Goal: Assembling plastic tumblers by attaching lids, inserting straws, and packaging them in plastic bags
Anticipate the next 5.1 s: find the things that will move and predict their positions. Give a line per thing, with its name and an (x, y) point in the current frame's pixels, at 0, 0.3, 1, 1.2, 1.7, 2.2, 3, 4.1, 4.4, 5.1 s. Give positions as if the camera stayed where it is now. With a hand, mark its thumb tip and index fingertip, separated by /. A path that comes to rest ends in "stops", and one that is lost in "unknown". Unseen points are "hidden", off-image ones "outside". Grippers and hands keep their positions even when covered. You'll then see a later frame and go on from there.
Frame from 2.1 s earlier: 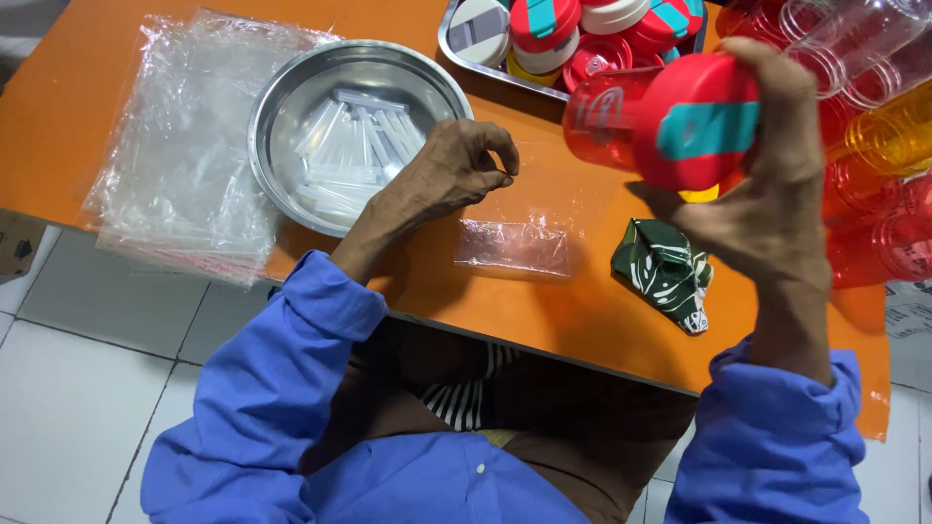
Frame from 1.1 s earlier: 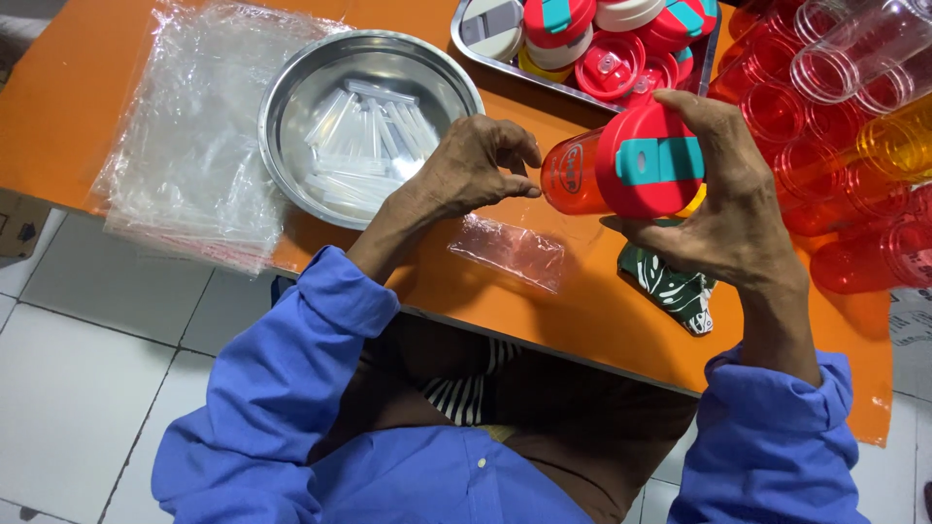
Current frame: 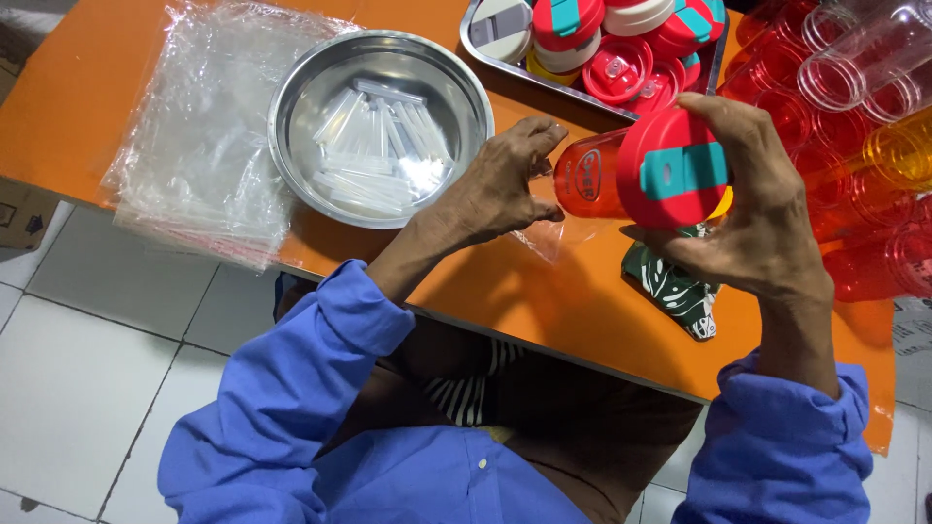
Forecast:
red tumbler with red and teal lid: (639, 172) (628, 174) (660, 153) (684, 130) (749, 95) (672, 149) (639, 173) (651, 171) stops
clear plastic bag: (546, 221) (555, 204) (565, 206) (571, 205) (557, 212) (529, 202) (537, 188) (529, 194) (556, 154) (544, 185)
left hand: (559, 221)/(570, 134) (566, 218)/(567, 115) (561, 221)/(585, 135) (563, 211)/(565, 152) (508, 203)/(550, 169) (512, 222)/(525, 143) (554, 180)/(561, 131) (537, 142)/(545, 135) (561, 163)/(514, 80) (538, 134)/(543, 146)
right hand: (629, 230)/(690, 101) (628, 225)/(677, 131) (642, 201)/(736, 87) (677, 164)/(780, 75) (770, 107)/(819, 80) (655, 159)/(726, 117) (624, 197)/(682, 125) (598, 176)/(593, 179) (573, 193)/(557, 195) (586, 238)/(584, 223)

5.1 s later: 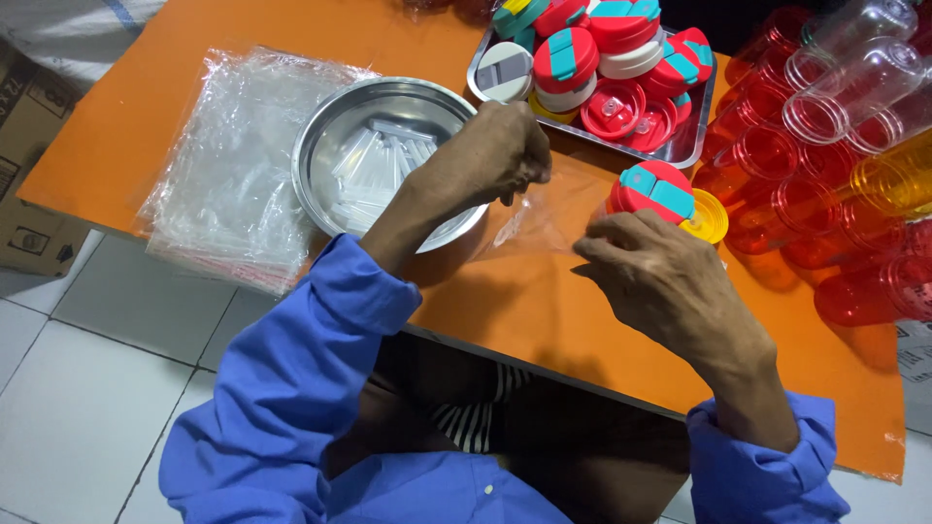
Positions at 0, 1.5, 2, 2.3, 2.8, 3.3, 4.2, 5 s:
red tumbler with red and teal lid: (642, 202) (642, 202) (642, 202) (642, 202) (642, 202) (642, 202) (626, 207) (647, 147)
clear plastic bag: (545, 215) (550, 243) (554, 244) (555, 242) (549, 239) (542, 228) (553, 235) (546, 234)
left hand: (538, 169)/(543, 180) (536, 250)/(558, 219) (543, 264)/(521, 254) (531, 252)/(526, 247) (535, 253)/(531, 238) (532, 230)/(519, 226) (542, 242)/(522, 233) (543, 238)/(530, 232)
right hand: (584, 264)/(582, 250) (570, 268)/(615, 278) (591, 273)/(575, 261) (600, 262)/(571, 247) (612, 259)/(587, 257) (628, 208)/(638, 155) (625, 238)/(638, 151) (647, 175)/(695, 66)

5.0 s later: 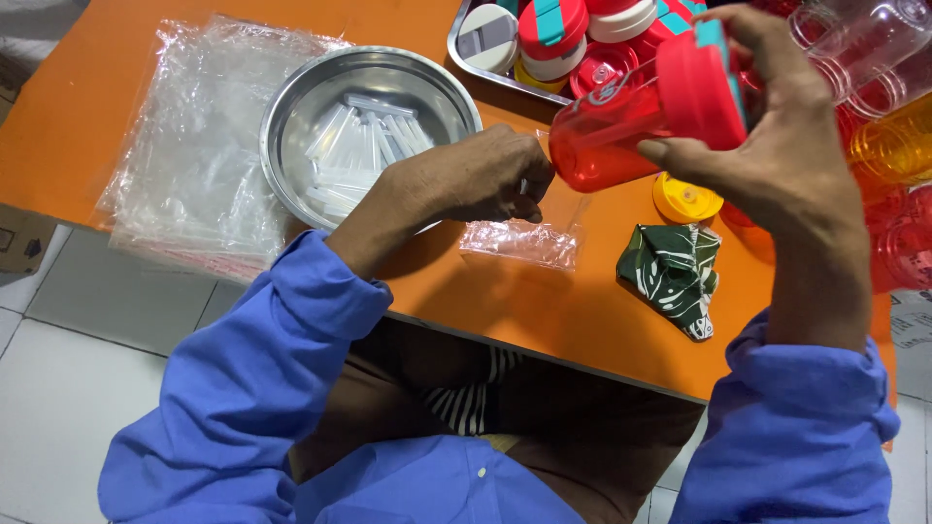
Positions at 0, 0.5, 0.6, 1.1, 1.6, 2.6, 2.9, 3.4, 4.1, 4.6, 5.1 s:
red tumbler with red and teal lid: (647, 114) (637, 131) (635, 135) (624, 150) (614, 156) (586, 163) (579, 165) (578, 172) (582, 181) (576, 184) (568, 196)
clear plastic bag: (536, 213) (548, 216) (552, 217) (547, 217) (556, 225) (555, 208) (548, 204) (543, 204) (541, 205) (540, 211) (532, 219)
left hand: (533, 216)/(519, 211) (541, 212)/(528, 204) (545, 208)/(530, 201) (567, 203)/(547, 186) (576, 196)/(560, 171) (600, 216)/(562, 127) (594, 212)/(546, 116) (588, 224)/(529, 120) (543, 139)/(539, 145) (546, 141)/(541, 158) (556, 142)/(527, 147)
right hand: (645, 145)/(699, 19) (626, 168)/(670, 39) (627, 171)/(663, 40) (610, 194)/(642, 72) (602, 198)/(633, 83) (567, 221)/(603, 98) (556, 228)/(589, 90) (562, 234)/(585, 109) (569, 223)/(591, 112) (559, 230)/(592, 115) (562, 228)/(588, 142)

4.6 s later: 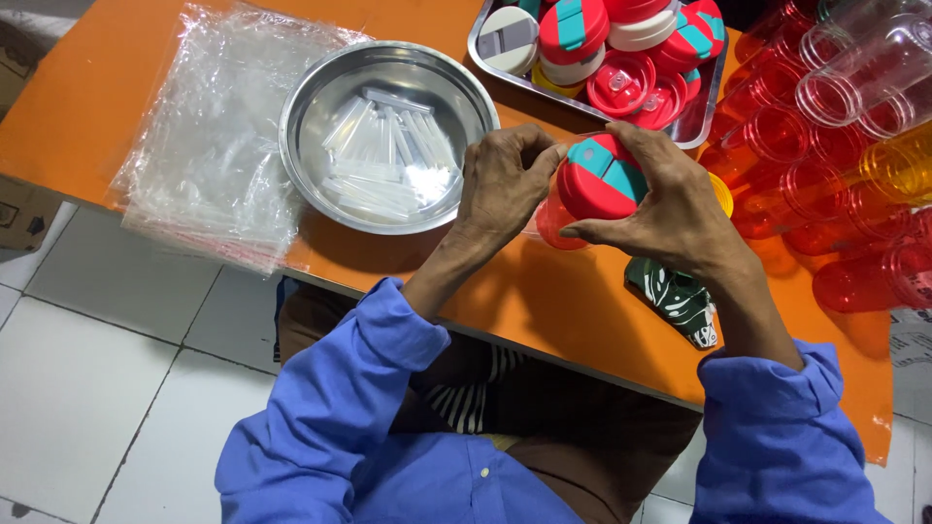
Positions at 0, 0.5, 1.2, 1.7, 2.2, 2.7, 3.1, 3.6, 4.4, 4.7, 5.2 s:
red tumbler with red and teal lid: (590, 191) (581, 202) (567, 200) (561, 198) (562, 190) (569, 190) (568, 189) (577, 175) (576, 183) (575, 185) (573, 198)
clear plastic bag: (552, 215) (543, 222) (545, 220) (548, 219) (558, 214) (564, 213) (564, 210) (570, 192) (576, 192) (576, 194) (570, 207)
left hand: (562, 147)/(556, 163) (571, 148)/(542, 151) (541, 146)/(537, 160) (524, 141)/(523, 153) (576, 187)/(531, 131) (573, 170)/(527, 132) (533, 149)/(528, 159) (531, 130)/(529, 133) (533, 124)/(534, 140) (524, 135)/(526, 136) (538, 161)/(524, 165)
right hand: (571, 235)/(609, 124) (573, 233)/(603, 150) (571, 223)/(591, 142) (615, 160)/(608, 168) (617, 165)/(612, 178) (628, 162)/(620, 172) (630, 158)/(623, 166) (645, 152)/(647, 113) (653, 158)/(646, 126) (646, 166)/(623, 155) (645, 167)/(630, 151)

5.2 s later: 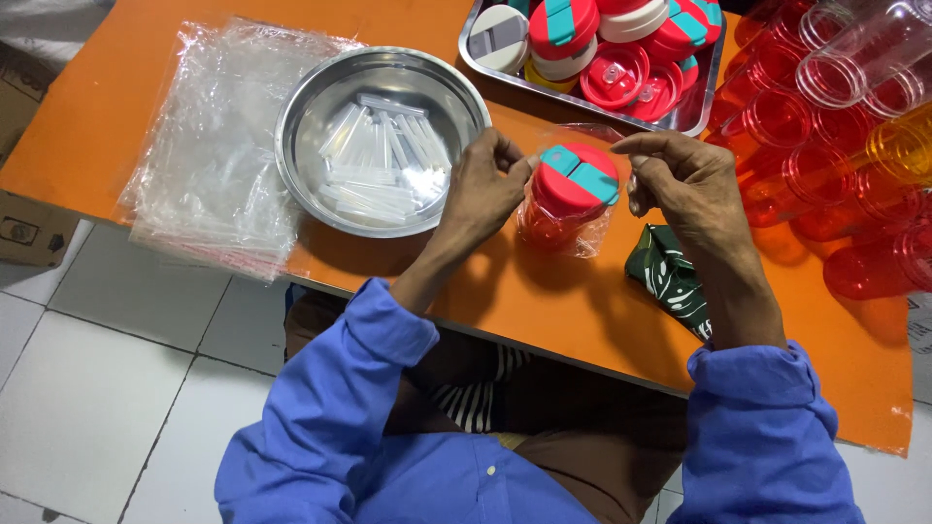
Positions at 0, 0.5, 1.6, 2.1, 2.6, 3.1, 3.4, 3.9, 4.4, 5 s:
clear plastic bag: (565, 202) (573, 201) (585, 188) (590, 190) (588, 199) (585, 189) (590, 189) (590, 188) (588, 178) (593, 177)
left hand: (531, 158)/(518, 162) (538, 166)/(531, 179) (539, 153)/(528, 166) (586, 247)/(597, 153) (577, 192)/(557, 214) (590, 195)/(590, 199) (586, 187)/(589, 203) (596, 189)/(577, 207) (576, 178)/(562, 195) (569, 167)/(566, 188)
right hand: (638, 158)/(622, 144) (640, 163)/(628, 141) (659, 142)/(648, 147) (698, 136)/(646, 163) (592, 253)/(612, 164) (542, 256)/(572, 192) (548, 233)/(581, 186) (560, 231)/(579, 191) (549, 260)/(676, 172) (550, 238)/(570, 234)

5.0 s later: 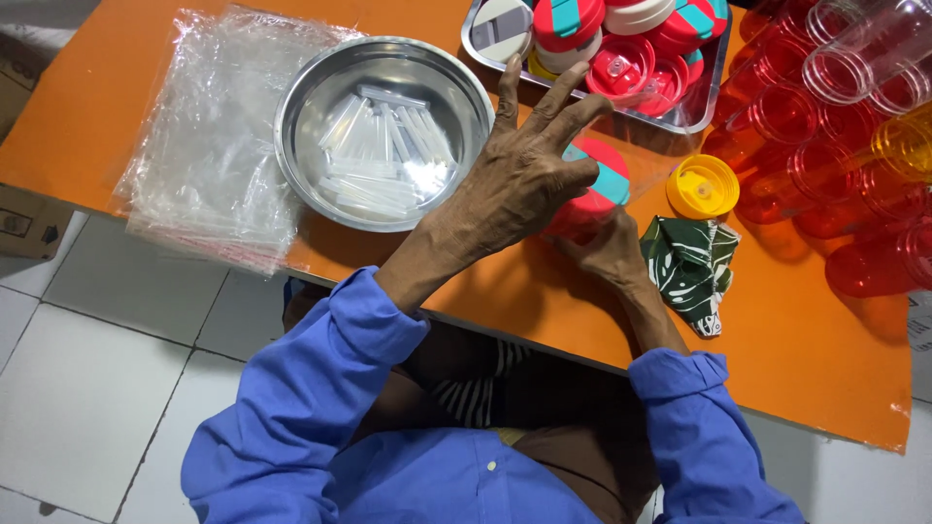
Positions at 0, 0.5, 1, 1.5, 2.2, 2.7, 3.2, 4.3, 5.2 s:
clear plastic bag: (600, 170) (593, 171) (587, 172) (594, 168) (604, 160) (602, 156) (593, 155) stops
left hand: (577, 160)/(574, 181) (586, 172)/(585, 81) (572, 108)/(574, 115) (564, 100)/(562, 112) (581, 105)/(591, 103) (597, 91)/(594, 100) (608, 100)/(599, 106) (593, 106)/(591, 118) (591, 111)/(592, 116)
right hand: (554, 233)/(574, 228) (559, 234)/(597, 173) (642, 182)/(646, 167) (678, 155)/(676, 141) (680, 110)/(679, 109) (665, 97)/(665, 99) (634, 86)/(625, 93) (607, 83)/(608, 96) (603, 80)/(600, 95)

